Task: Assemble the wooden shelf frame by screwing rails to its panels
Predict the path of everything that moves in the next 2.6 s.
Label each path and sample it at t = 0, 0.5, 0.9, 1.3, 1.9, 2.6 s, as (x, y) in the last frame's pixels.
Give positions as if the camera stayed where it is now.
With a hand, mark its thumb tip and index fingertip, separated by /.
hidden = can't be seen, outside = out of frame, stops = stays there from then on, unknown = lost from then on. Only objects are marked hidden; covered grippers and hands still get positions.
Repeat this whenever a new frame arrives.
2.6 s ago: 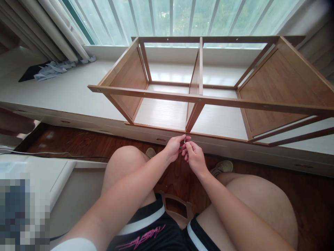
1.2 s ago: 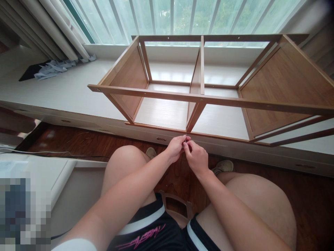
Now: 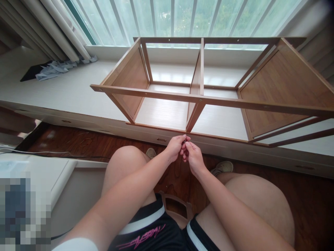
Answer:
small metal hex key: (185, 141) (185, 140) (185, 141) (185, 142) (186, 159) (212, 156)
left hand: (187, 136)/(191, 140) (187, 136)/(189, 140) (187, 135)/(189, 140) (187, 135)/(188, 140) (188, 151)/(187, 158) (191, 148)/(188, 144)
right hand: (187, 142)/(184, 149) (186, 142)/(186, 151) (186, 141)/(185, 150) (186, 142)/(185, 151) (188, 146)/(182, 149) (218, 144)/(212, 149)

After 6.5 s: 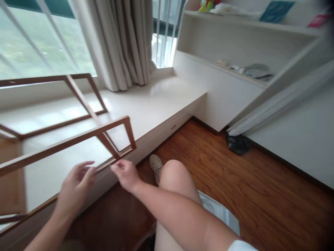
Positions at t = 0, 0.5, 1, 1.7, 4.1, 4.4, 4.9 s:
left hand: (98, 169)/(98, 162) (107, 167)/(109, 159) (112, 164)/(116, 161) (122, 146)/(115, 150) (128, 166)/(130, 168) (126, 161)/(128, 163) (125, 161)/(127, 161)
right hand: (112, 166)/(113, 171) (115, 163)/(113, 167) (124, 160)/(123, 164) (123, 158)/(122, 161) unknown

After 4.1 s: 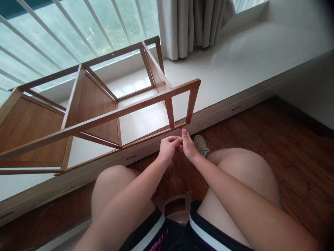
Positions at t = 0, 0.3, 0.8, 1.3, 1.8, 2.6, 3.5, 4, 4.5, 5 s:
left hand: (182, 137)/(183, 140) (180, 132)/(180, 135) (179, 132)/(179, 132) (179, 131)/(179, 133) (178, 131)/(177, 134) (179, 131)/(177, 132) stops

